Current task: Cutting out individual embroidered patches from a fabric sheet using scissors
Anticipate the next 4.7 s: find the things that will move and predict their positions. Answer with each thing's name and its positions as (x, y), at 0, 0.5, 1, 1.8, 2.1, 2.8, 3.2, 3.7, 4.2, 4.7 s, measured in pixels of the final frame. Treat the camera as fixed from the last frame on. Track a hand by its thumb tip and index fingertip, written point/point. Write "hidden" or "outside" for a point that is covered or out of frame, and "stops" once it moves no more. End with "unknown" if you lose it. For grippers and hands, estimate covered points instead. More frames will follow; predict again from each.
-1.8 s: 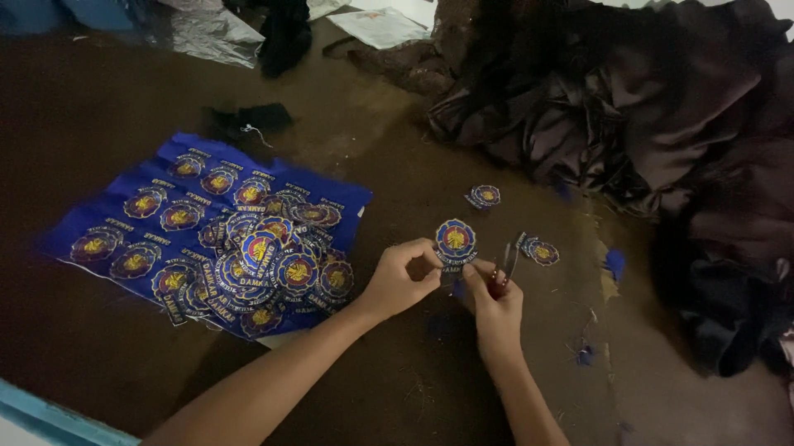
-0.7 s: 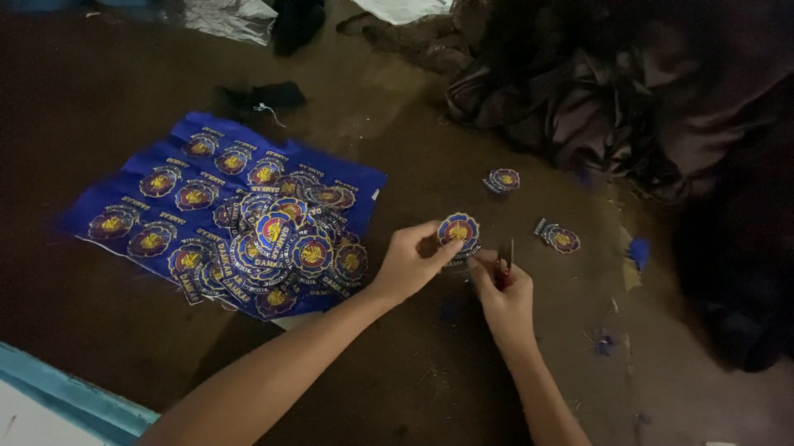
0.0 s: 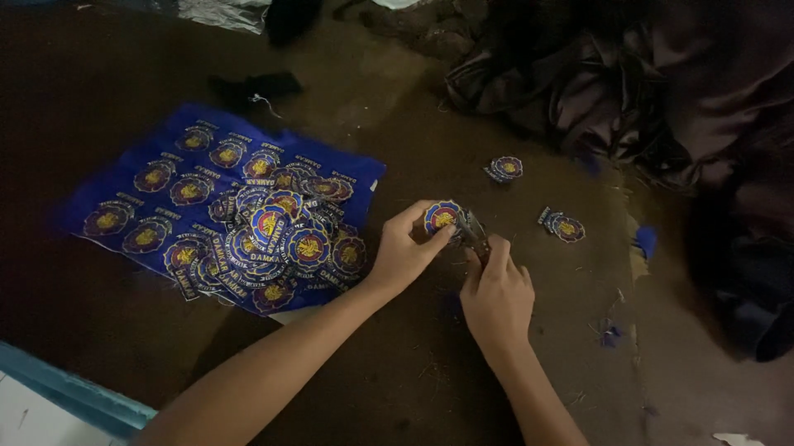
blue and gold embroidered patch: (445, 221) (451, 229) (447, 220) (449, 215) (450, 220) (443, 220) (348, 228) (312, 241) (269, 257) (269, 257)
red-handled thread snips: (478, 239) (481, 240) (474, 240) (471, 241) (470, 241) (485, 238) (608, 236) (598, 236) (584, 232) (631, 186)
blue and gold embroidered patch: (563, 227) (563, 227) (563, 227) (563, 227) (563, 227) (563, 227) (563, 227) (568, 226) (553, 224) (538, 209)
left hand: (456, 232)/(451, 211) (464, 240)/(460, 218) (454, 227)/(450, 212) (443, 212)/(449, 223) (441, 211)/(452, 223) (428, 211)/(435, 199) (339, 209)/(342, 201) (281, 215)/(282, 193) (411, 328)/(420, 317) (535, 196)/(553, 178)
right hand: (471, 254)/(489, 244) (481, 251)/(489, 244) (470, 254)/(482, 246) (468, 255)/(483, 245) (468, 256)/(479, 242) (485, 256)/(499, 242) (599, 244)/(599, 250) (581, 241)/(588, 250) (567, 235)/(570, 235) (568, 182)/(557, 195)

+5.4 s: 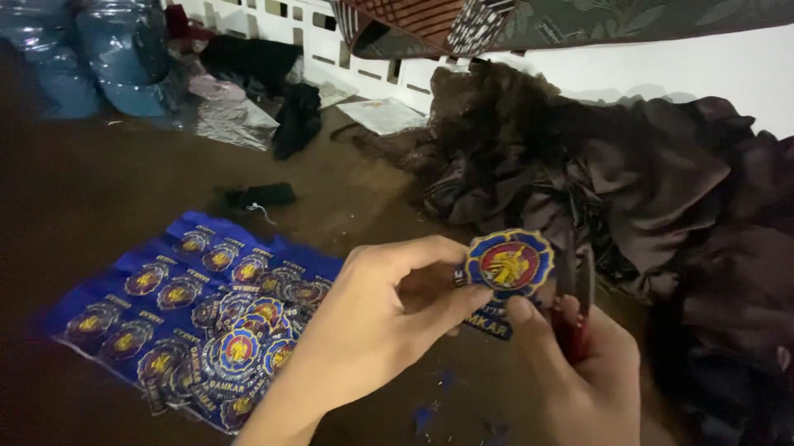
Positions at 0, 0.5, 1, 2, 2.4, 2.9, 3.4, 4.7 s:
red-handled thread snips: (576, 312) (582, 318) (583, 313) (495, 301) (520, 297) (514, 297) (514, 301) (500, 313)
blue and gold embroidered patch: (506, 278) (494, 262) (496, 275) (517, 254) (519, 237) (517, 252) (511, 250) (496, 243)
left hand: (482, 303)/(486, 285) (467, 302)/(468, 286) (457, 287)/(478, 285) (454, 297)/(456, 228) (458, 286)/(496, 246) (429, 255)/(472, 279) (431, 264)/(469, 255) (405, 240)/(433, 246)
right hand: (523, 312)/(506, 305) (521, 317)/(516, 321) (530, 321)/(515, 304) (471, 323)/(511, 305) (509, 314)/(546, 285) (496, 316)/(550, 286) (499, 318)/(532, 306) (495, 327)/(519, 326)

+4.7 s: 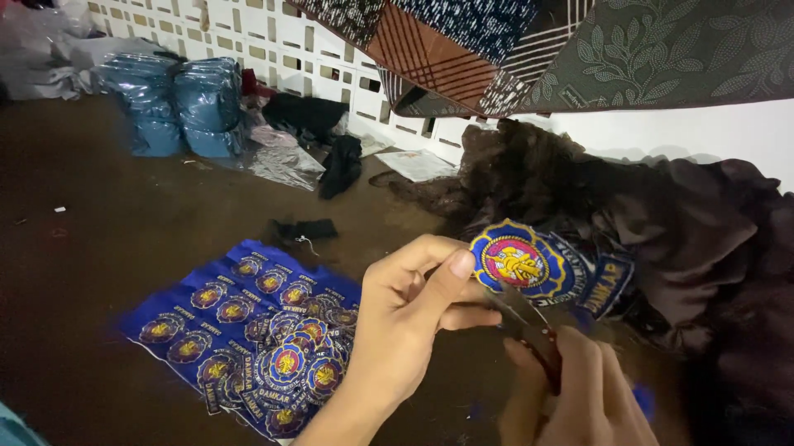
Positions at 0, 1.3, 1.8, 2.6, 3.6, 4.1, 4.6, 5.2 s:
red-handled thread snips: (532, 331) (524, 332) (509, 335) (520, 333) (518, 325) (512, 329) (508, 332) (505, 330)
blue and gold embroidered patch: (531, 269) (534, 275) (510, 263) (537, 281) (509, 259) (505, 262) (503, 269) (507, 270)
left hand: (462, 260)/(481, 267) (472, 270)/(477, 272) (452, 260)/(462, 255) (474, 276)/(479, 278) (451, 260)/(456, 262) (450, 261)/(451, 264) (444, 261)/(449, 265) (450, 265)/(450, 274)
right hand: (528, 343)/(549, 342) (511, 341)/(544, 348) (506, 349)/(538, 354) (512, 336)/(540, 343) (512, 331)/(539, 344) (505, 332)/(533, 346) (504, 337)/(528, 346) (499, 335)/(527, 343)

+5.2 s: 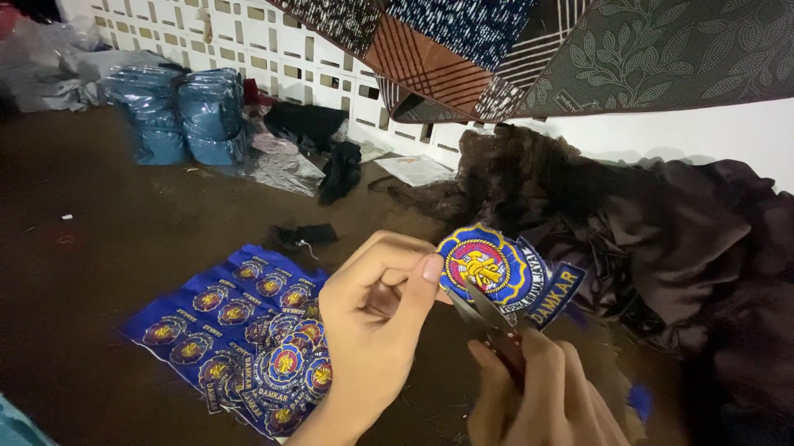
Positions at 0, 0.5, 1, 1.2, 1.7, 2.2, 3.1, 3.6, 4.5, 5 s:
red-handled thread snips: (498, 332) (498, 331) (494, 333) (494, 332) (497, 331) (501, 332) (612, 368) (538, 325) (519, 319) (527, 321)
blue and gold embroidered patch: (495, 273) (501, 273) (492, 270) (495, 272) (496, 271) (497, 271) (507, 311) (457, 264) (466, 266) (480, 282)
left hand: (439, 268)/(440, 277) (445, 272)/(446, 277) (434, 265)/(439, 269) (439, 268)/(440, 275) (438, 267)/(443, 272) (440, 267)/(444, 275) (482, 295)/(481, 290) (450, 279)/(442, 287) (458, 308)/(469, 273) (468, 321)/(478, 294)
right hand: (491, 337)/(519, 345) (503, 341)/(512, 349) (496, 339)/(516, 351) (490, 339)/(518, 349) (497, 341)/(521, 348) (500, 336)/(522, 348) (541, 341)/(528, 331) (529, 349)/(549, 317) (509, 334)/(540, 317) (515, 332)/(542, 316)

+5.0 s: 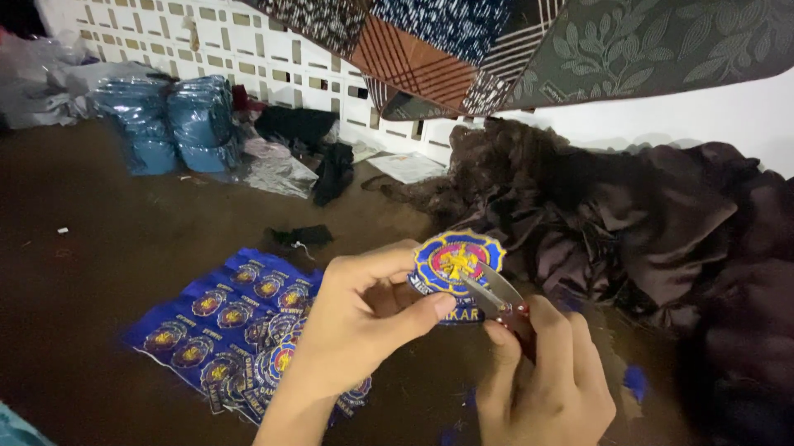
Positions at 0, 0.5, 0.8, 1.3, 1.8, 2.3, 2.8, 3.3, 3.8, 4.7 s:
red-handled thread snips: (507, 307) (525, 327) (595, 359) (596, 387) (578, 349) (509, 311) (494, 305) (495, 308) (493, 308) (488, 308)
blue and gold embroidered patch: (457, 271) (452, 266) (487, 280) (506, 269) (502, 286) (474, 274) (475, 265) stops
left hand: (447, 309)/(455, 283) (446, 319)/(463, 266) (442, 371)/(487, 260) (456, 308)/(467, 277) (456, 313)/(468, 281) (444, 277)/(454, 267) (436, 265)/(451, 248) (430, 267)/(443, 257) (430, 265)/(444, 255) (433, 272)/(445, 254)
right hand: (496, 319)/(522, 301) (491, 339)/(507, 299) (531, 328)/(525, 325) (533, 333)/(536, 326) (510, 318)/(508, 317) (478, 328)/(539, 300) (487, 332)/(514, 310) (487, 326)/(512, 311) (486, 327)/(513, 310) (485, 322)/(503, 310)

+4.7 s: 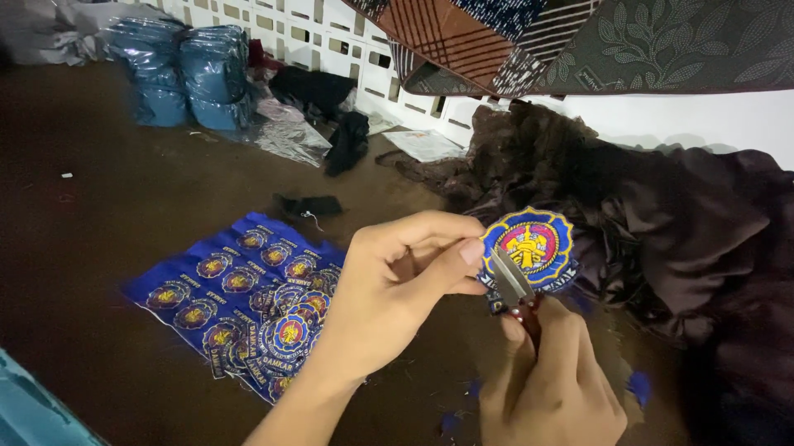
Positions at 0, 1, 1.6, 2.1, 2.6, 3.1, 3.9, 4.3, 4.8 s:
red-handled thread snips: (521, 300) (524, 313) (524, 313) (522, 308) (513, 304) (541, 305) (550, 327) (546, 318) (542, 314)
blue and gold embroidered patch: (527, 254) (503, 237) (503, 240) (514, 251) (510, 242) (499, 237) (480, 257) (495, 268) (493, 273)
left hand: (475, 256)/(488, 238) (453, 234)/(463, 221) (457, 236)/(467, 225) (464, 246)/(478, 238) (463, 234)/(475, 225) (457, 232)/(467, 218) (473, 263)/(478, 247) (481, 277)/(477, 257) (481, 279)/(471, 272)
right hand: (517, 314)/(537, 304) (514, 317)/(548, 312) (509, 318)/(545, 314) (510, 320)/(540, 306) (500, 318)/(525, 302) (527, 323)/(543, 308) (528, 341)/(543, 330) (518, 322)/(555, 327) (526, 318)/(554, 329)

